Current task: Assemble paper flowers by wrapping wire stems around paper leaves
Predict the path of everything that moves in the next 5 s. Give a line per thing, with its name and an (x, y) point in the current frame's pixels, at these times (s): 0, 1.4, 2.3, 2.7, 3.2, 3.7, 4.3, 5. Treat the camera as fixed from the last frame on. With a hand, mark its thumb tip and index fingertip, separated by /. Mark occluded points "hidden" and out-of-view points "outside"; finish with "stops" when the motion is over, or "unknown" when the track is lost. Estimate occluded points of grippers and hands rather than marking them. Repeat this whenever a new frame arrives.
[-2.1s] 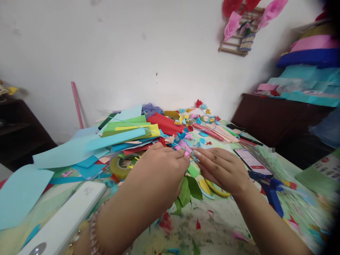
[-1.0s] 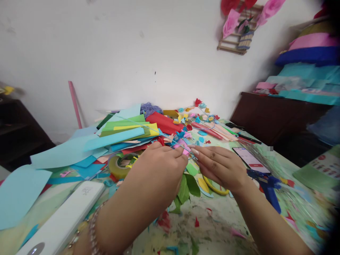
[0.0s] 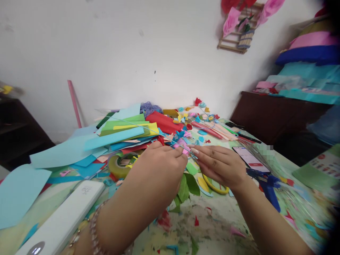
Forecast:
paper flower branch with green leaves: (185, 183) (184, 179) (189, 180) (190, 179) (191, 187) (191, 190) (190, 186) (190, 191)
thin blue wrapped wire: (177, 144) (134, 117) (146, 129) (140, 114) (167, 131) (174, 137) (174, 135) (184, 140)
left hand: (178, 164)/(184, 163) (175, 161)/(182, 161) (182, 163)/(187, 162) (183, 164)/(187, 162) (185, 171)/(190, 171) (186, 173)/(189, 176) (186, 169)/(189, 171) (188, 173)/(192, 172)
right hand: (199, 162)/(190, 151) (196, 156)/(185, 148) (196, 153)/(192, 158) (194, 152)/(196, 163) (199, 160)/(200, 171) (197, 170)/(201, 178) (200, 163)/(203, 170) (207, 165)/(205, 173)

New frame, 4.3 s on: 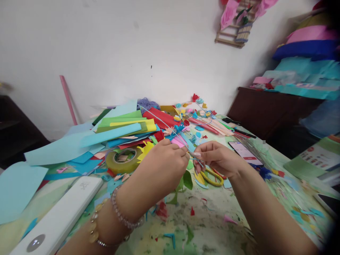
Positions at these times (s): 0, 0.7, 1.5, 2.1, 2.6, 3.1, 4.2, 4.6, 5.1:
paper flower branch with green leaves: (185, 178) (186, 182) (184, 183) (171, 232) (153, 194) (149, 193) (155, 190) stops
thin blue wrapped wire: (170, 130) (180, 135) (179, 134) (180, 174) (183, 178) (167, 195) (170, 184) stops
left hand: (182, 163)/(185, 165) (183, 166)/(188, 165) (182, 165)/(188, 165) (176, 207)/(184, 214) outside (182, 250)/(190, 253) (190, 251)/outside (186, 248)/outside (187, 251)/outside
right hand: (195, 157)/(198, 163) (202, 157)/(199, 166) (202, 159)/(198, 166) (179, 179)/(181, 189) (178, 190)/(175, 201) (175, 214)/(175, 221) (181, 237)/(183, 250) (181, 240)/(175, 247) (181, 240)/(177, 247)

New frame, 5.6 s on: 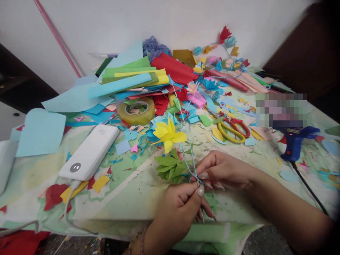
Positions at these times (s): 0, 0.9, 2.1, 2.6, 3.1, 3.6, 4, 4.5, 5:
paper flower branch with green leaves: (171, 139) (171, 138) (171, 139) (169, 139) (168, 142) (168, 143) stops
thin blue wrapped wire: (188, 136) (187, 135) (188, 135) (189, 139) (189, 142) (189, 143) (188, 142) (190, 141) (187, 144)
left hand: (205, 187)/(210, 211) (206, 187)/(210, 211) (207, 190)/(214, 215) (202, 193)/(214, 208) (200, 196)/(218, 212) (201, 197)/(220, 215) (200, 198)/(216, 217) (201, 197)/(216, 218) (197, 200)/(210, 224)
right hand: (200, 179)/(194, 183) (202, 180)/(195, 184) (199, 179)/(193, 182) (199, 180)/(192, 185) (200, 184)/(190, 187) (199, 182)/(191, 189) (198, 183)/(193, 192) (195, 186)/(189, 192) (199, 184)/(186, 193)

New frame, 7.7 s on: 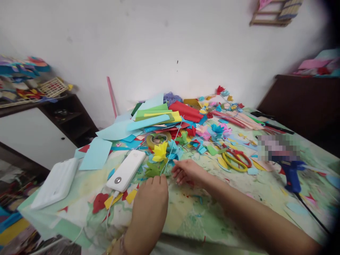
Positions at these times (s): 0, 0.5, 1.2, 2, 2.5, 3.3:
paper flower branch with green leaves: (164, 152) (163, 146) (207, 158) (209, 186) (214, 164) (211, 186)
thin blue wrapped wire: (171, 150) (166, 138) (172, 185) (176, 189) (176, 192) (178, 191)
left hand: (158, 187)/(163, 181) (144, 169)/(149, 165) (174, 184)/(176, 181) (175, 184)/(172, 185) (178, 185)/(175, 189) (178, 185)/(177, 194)
right hand: (173, 159)/(173, 168) (188, 137)/(187, 138) (205, 120)/(208, 129) (189, 166)/(185, 166) (181, 193)/(178, 193) (202, 167)/(198, 163)

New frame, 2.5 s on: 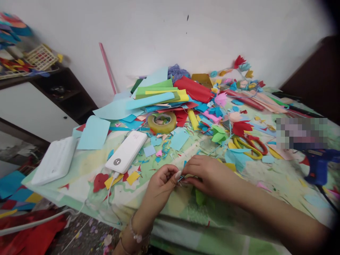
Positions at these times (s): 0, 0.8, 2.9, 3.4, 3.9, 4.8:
paper flower branch with green leaves: (228, 150) (221, 175) (216, 164) (213, 164) stops
scissors with red and yellow handles: (246, 145) (246, 145) hidden hidden hidden (219, 181)
left hand: (183, 172)/(179, 174) (183, 171)/(181, 179) (172, 171)/(173, 185) (176, 174)/(176, 188) (175, 173)/(176, 187) (176, 169)/(174, 186)
right hand: (186, 179)/(182, 179) (214, 154)/(209, 149) unknown

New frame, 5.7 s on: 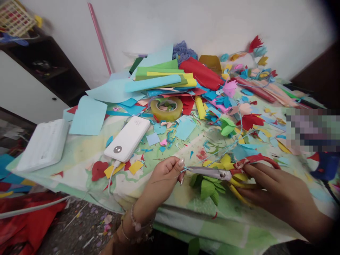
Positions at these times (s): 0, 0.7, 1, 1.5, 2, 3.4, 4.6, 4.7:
paper flower branch with green leaves: (228, 156) (229, 156) (230, 156) (228, 156) (227, 156) (227, 154) (236, 156) (236, 156)
thin blue wrapped wire: (186, 169) (186, 169) (186, 170) (184, 169) (183, 169) (182, 168) (192, 172) (193, 172)
scissors with red and yellow handles: (233, 175) (233, 175) (234, 176) (231, 174) (232, 175) (231, 173) (288, 155) (278, 159)
left hand: (186, 159)/(182, 175) (187, 159)/(182, 175) (186, 159)/(182, 175) (186, 160)/(181, 175) (185, 159)/(181, 175) (186, 159)/(180, 173) (206, 165)/(189, 178) (208, 168)/(189, 180)
right hand: (242, 183)/(242, 171) (237, 185)/(234, 173) (240, 187)/(236, 173) (240, 185)/(239, 168) (247, 184)/(247, 172) (246, 184)/(243, 170) (281, 158)/(279, 158) (273, 158)/(271, 160)

